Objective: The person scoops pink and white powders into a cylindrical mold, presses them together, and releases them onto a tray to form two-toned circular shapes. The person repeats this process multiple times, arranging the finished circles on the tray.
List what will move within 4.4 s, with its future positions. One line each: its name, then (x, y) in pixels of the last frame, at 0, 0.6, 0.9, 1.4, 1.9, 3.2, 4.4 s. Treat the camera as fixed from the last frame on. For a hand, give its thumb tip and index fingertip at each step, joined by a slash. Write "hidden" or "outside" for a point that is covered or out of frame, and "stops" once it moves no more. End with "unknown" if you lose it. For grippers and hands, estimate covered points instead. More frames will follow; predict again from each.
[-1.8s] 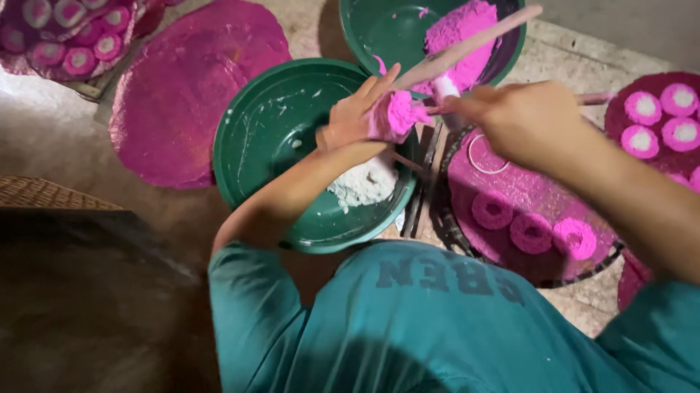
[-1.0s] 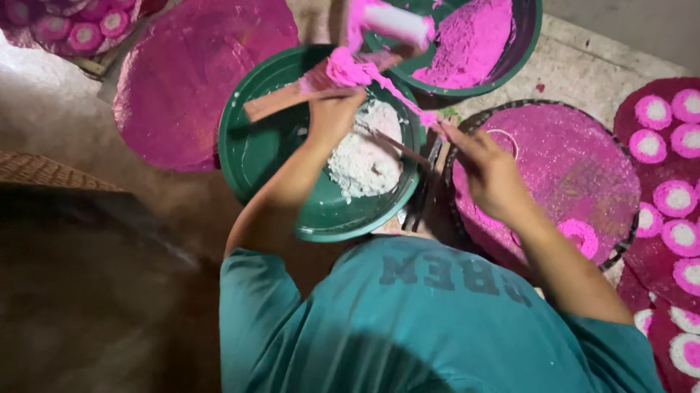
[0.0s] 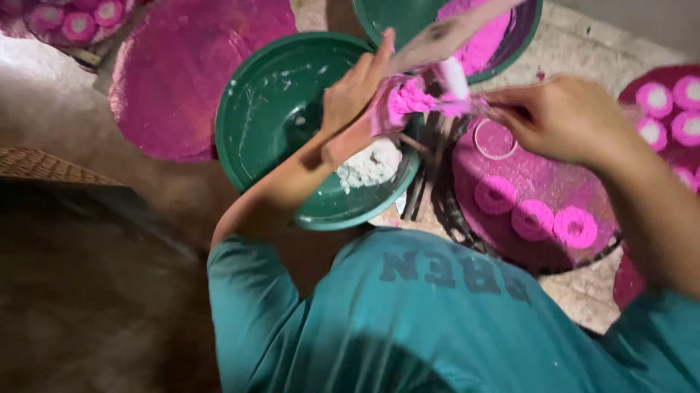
wooden lever press with brass cylinder: (400, 103) (395, 115) (384, 107) (363, 57) (324, 11) (612, 213) outside
wooden spatula stick with pink dough: (492, 107) (548, 118) (526, 129) (444, 120) (506, 69) hidden hidden
thin white ring: (495, 138) (495, 138) (495, 138) (495, 138) (495, 138) (495, 138) (541, 195)
left hand: (390, 87)/(379, 33) (400, 122)/(408, 82) (395, 110)/(397, 81) (386, 61)/(379, 22) (345, 28)/(341, 28) (581, 205)/(601, 185) (539, 222)/(536, 186)
right hand: (492, 111)/(482, 95) (502, 132)/(493, 117) (491, 140)/(479, 122) (459, 142)/(451, 113) (519, 90)/(505, 57) (665, 302)/(617, 238) outside

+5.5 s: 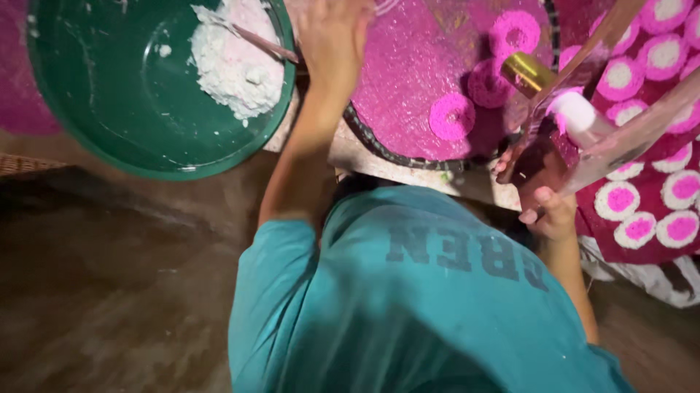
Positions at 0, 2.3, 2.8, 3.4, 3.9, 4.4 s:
wooden lever press with brass cylinder: (567, 109) (465, 64) (443, 63) (478, 61) (525, 41) (571, 59)
thin white ring: hidden (402, 100) (402, 100) (402, 100) (403, 102) (371, 91)
right hand: (542, 195)/(521, 151) (494, 86)/(493, 124) (473, 89)/(474, 126) (510, 86)/(491, 112) (577, 76)/(515, 88) (616, 125)/(535, 117)

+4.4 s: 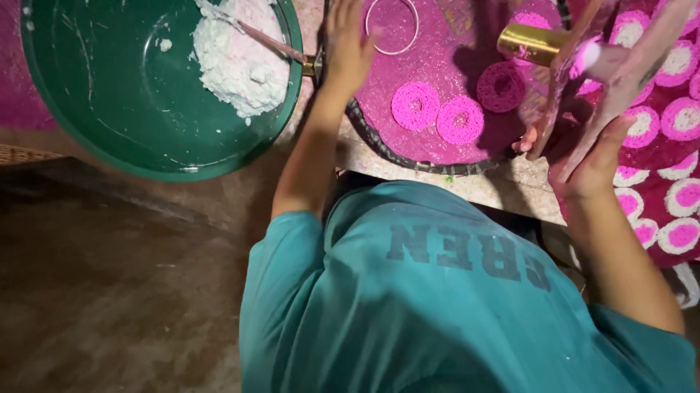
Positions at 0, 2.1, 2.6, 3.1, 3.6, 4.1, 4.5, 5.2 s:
wooden lever press with brass cylinder: (591, 59) (434, 62) (411, 53) (448, 26) (545, 40) (570, 51) (414, 251) (242, 62)
thin white ring: (392, 25) (392, 25) (392, 25) (392, 25) (400, 93) (391, 28) (398, 44) (398, 44)
left hand: (383, 38)/outside (319, 17)/(347, 31) unknown
right hand: (638, 126)/(553, 118) (465, 75)/(488, 110) (442, 71)/(459, 96) (474, 42)/(482, 57) (588, 85)/(529, 95) (555, 135)/(538, 127) (475, 242)/(474, 185) outside

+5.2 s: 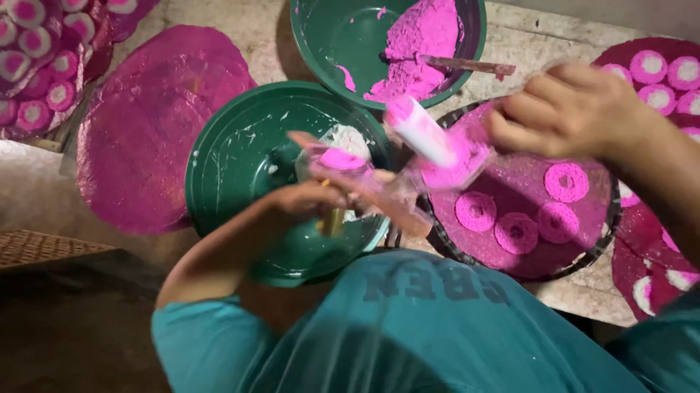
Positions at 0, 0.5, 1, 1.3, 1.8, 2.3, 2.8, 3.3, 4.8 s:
wooden lever press with brass cylinder: (377, 164) (327, 28) (321, 39) (322, 28) (329, 34) (329, 32) (330, 37) (330, 39) (338, 45)
wooden spatula stick with pink dough: (451, 63) (438, 63) (413, 15) (409, 45) (445, 5) outside outside outside (447, 48)
left hand: (345, 200)/(366, 197) (347, 39)/(346, 44) (348, 44)/(344, 45) (347, 29)/(341, 24) (354, 39)/(344, 32) (355, 39)/(341, 23) (353, 40)/(331, 15) (356, 44)/(336, 19) (362, 46)/(341, 26)
right hand: (497, 123)/(501, 113) (451, 70)/(454, 61) (422, 27)/(425, 28) (421, 53)/(407, 51) (441, 12)/(446, 13) outside outside outside (445, 54)/(450, 53)

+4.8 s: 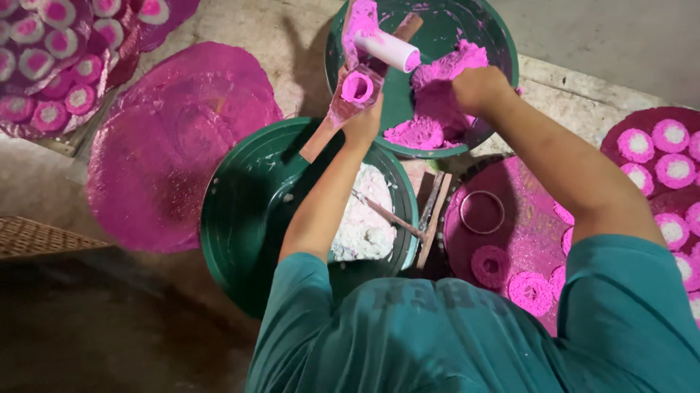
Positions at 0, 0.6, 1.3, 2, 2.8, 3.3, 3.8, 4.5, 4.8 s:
wooden lever press with brass cylinder: (358, 85) (351, 90) (384, 178) (347, 172) (335, 177) (347, 179) (366, 187) (350, 166) (347, 142)
wooden spatula stick with pink dough: (465, 92) (499, 118) (491, 182) (472, 157) (452, 172) (456, 183) (436, 191) (485, 169) (413, 149)
left hand: (382, 87)/(363, 67) (372, 100)/(352, 75) (390, 185)/(387, 166) (368, 182)/(362, 163) (360, 178)/(358, 153) (361, 185)/(342, 142) (370, 187)/(366, 152) (364, 165)/(352, 138) (360, 140)/(338, 107)
right hand: (462, 97)/(468, 96) (518, 126)/(507, 127) (460, 196)/(444, 180) (458, 172)/(440, 160) (475, 186)/(461, 177) (483, 200)/(459, 181) (412, 199)/(397, 188) (472, 188)/(453, 178) (427, 174)/(409, 141)

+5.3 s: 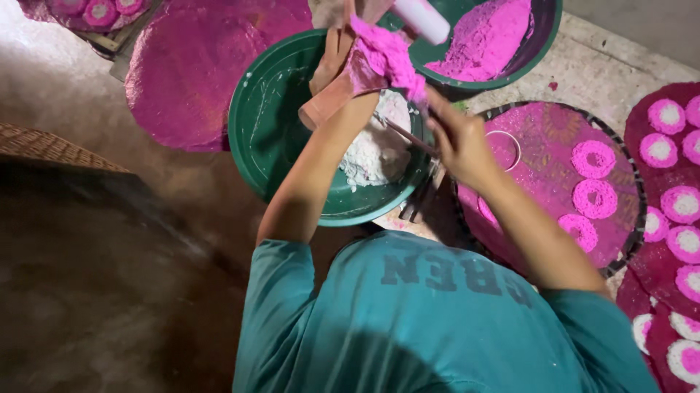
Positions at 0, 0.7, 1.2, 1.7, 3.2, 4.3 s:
wooden lever press with brass cylinder: (374, 59) (357, 36) (414, 81) (509, 200) outside (579, 236)
wooden spatula stick with pink dough: (424, 100) (432, 110) (541, 74) (541, 74) hidden hidden
left hand: (373, 60)/(360, 14) (367, 42)/(352, 13) (414, 123)/(424, 113) (487, 218)/(502, 192) (517, 270)/(514, 273) (494, 142)/(560, 130)
right hand: (436, 120)/(430, 85) (445, 128)/(439, 101) (514, 40)/(505, 7) (568, 241)/(580, 218) outside (671, 272)/(582, 289)

